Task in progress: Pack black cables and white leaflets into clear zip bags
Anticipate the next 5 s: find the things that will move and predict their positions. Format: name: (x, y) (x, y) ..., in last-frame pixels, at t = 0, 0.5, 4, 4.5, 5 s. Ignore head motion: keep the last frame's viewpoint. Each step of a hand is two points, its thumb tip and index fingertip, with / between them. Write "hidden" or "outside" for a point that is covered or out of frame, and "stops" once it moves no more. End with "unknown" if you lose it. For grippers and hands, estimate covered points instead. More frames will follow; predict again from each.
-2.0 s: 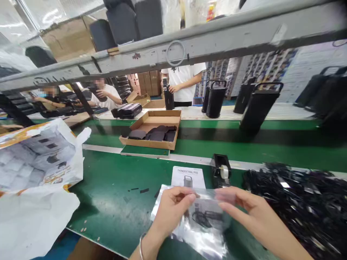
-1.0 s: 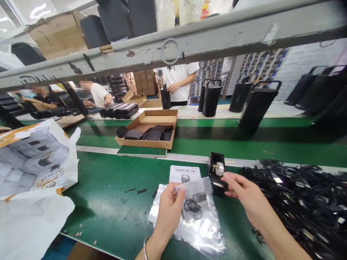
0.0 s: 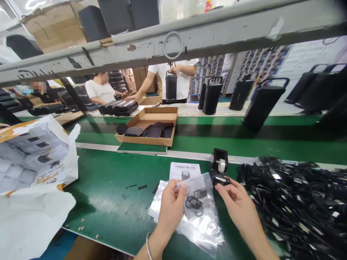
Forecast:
clear bag with leaflet and cable: (197, 199) (203, 204) hidden hidden hidden
left hand: (188, 182)/(188, 188) (197, 193)/(198, 201) (192, 215)/(196, 222) (195, 221)/(197, 221) (197, 217)/(201, 221)
right hand: (219, 185)/(218, 195) (201, 192)/(204, 211) unknown

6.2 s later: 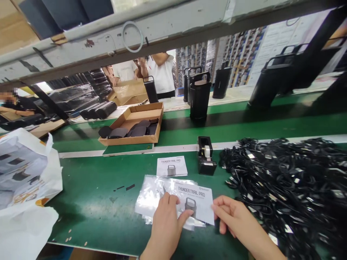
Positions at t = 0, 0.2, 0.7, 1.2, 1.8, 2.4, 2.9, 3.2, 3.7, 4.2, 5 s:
white leaflet: (192, 201) (194, 204) (160, 208) (163, 200) (163, 200) (163, 200) (162, 197) (167, 212) (155, 213) (178, 198) (174, 192)
clear zip bag: (167, 198) (165, 198) (165, 208) (172, 200) (172, 202) (170, 202) (170, 199) (167, 213) (154, 215) (178, 199) (174, 193)
coiled black cable: hidden hidden hidden (233, 178) (211, 194) (201, 212) (178, 204) (156, 204) (153, 227) (175, 206) (173, 202)
left hand: (184, 208)/(181, 207) (177, 201)/(178, 204) (189, 205)/(191, 213) (188, 205)/(191, 213) (185, 205)/(189, 210) (182, 209)/(188, 212) (188, 208)/(191, 211) (154, 177)/(156, 181) (148, 200)/(165, 177) (162, 177)/(169, 184) (158, 172)/(163, 179)
right hand: (208, 204)/(212, 213) (209, 205)/(213, 215) (196, 200)/(193, 203) (234, 179)/(231, 177) (217, 197)/(215, 201) (212, 210)/(211, 223) (186, 204)/(188, 219) (158, 196)/(159, 206) (158, 207)/(166, 212) (201, 187)/(200, 174) (182, 178)/(182, 170)

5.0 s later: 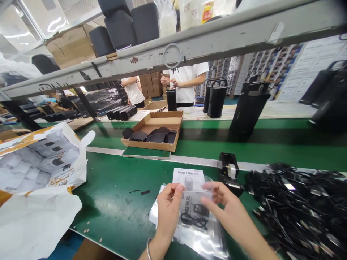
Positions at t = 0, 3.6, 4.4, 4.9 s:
clear zip bag: (196, 211) (196, 218) (197, 219) (189, 214)
coiled black cable: (194, 221) (196, 228) (199, 230) (191, 222)
left hand: (180, 184)/(184, 192) (190, 203)/(188, 219) (195, 211)/(201, 224) (188, 206)/(186, 226)

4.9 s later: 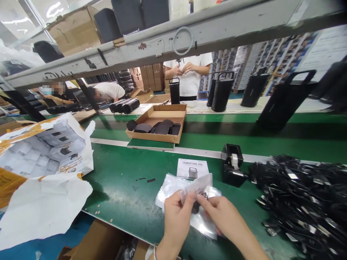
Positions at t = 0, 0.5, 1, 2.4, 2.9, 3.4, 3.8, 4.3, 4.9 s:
white leaflet: (195, 194) (125, 251) hidden hidden hidden hidden hidden hidden hidden
clear zip bag: (195, 198) (125, 251) hidden hidden hidden hidden hidden hidden hidden
coiled black cable: (197, 204) outside hidden hidden hidden hidden hidden hidden hidden
white leaflet: (192, 169) (192, 170) (191, 170) hidden hidden hidden (190, 200) (183, 199) (183, 199)
coiled black cable: hidden hidden hidden hidden hidden hidden hidden (291, 185) (221, 213)
left hand: (195, 190)/(193, 207) (116, 208)/(132, 207) (157, 206)/(163, 200) (203, 209)/(208, 219) (205, 215)/(208, 209) (208, 214)/(213, 217) (218, 210)/(221, 215) (208, 208)/(213, 214) (205, 201)/(207, 205)
right hand: (196, 192)/(210, 218) (202, 183)/(195, 178) (194, 174)/(193, 173) unknown

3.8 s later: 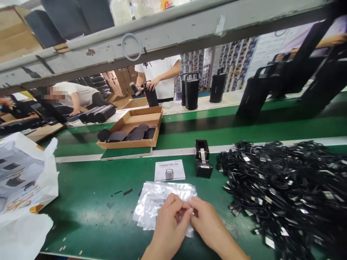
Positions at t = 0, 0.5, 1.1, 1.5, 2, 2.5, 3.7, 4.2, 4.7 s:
white leaflet: (165, 205) (159, 206) (159, 206) (158, 214) (159, 203) (169, 214) (181, 200) stops
clear zip bag: (169, 205) (168, 205) (167, 208) (165, 215) (157, 205) (170, 215) (180, 205) stops
coiled black cable: hidden (244, 169) (193, 210) (179, 211) (157, 216) (169, 238) (181, 218) (181, 219) (182, 223)
left hand: (188, 208)/(192, 213) (182, 209)/(186, 213) (178, 202)/(180, 206) (183, 207)/(186, 211) (149, 192)/(159, 174) (161, 197)/(167, 204) (171, 190)/(170, 197) (170, 190)/(170, 197) (176, 194)/(176, 203)
right hand: (190, 209)/(188, 216) (246, 173)/(242, 173) (200, 217)/(197, 220) (187, 205)/(184, 213) (159, 197)/(166, 207) unknown

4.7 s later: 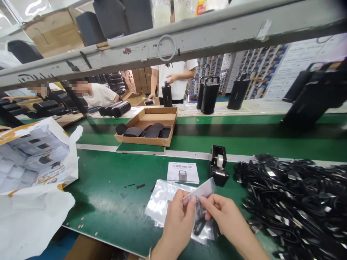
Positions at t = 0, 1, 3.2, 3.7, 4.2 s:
white leaflet: (183, 173) (180, 172) hidden hidden (209, 217)
left hand: (195, 196)/(193, 204) outside/(116, 251) (193, 218)/(198, 216) (203, 228)/(199, 220) (202, 216)/(206, 221)
right hand: (199, 196)/(206, 215) (185, 178)/(184, 173) unknown

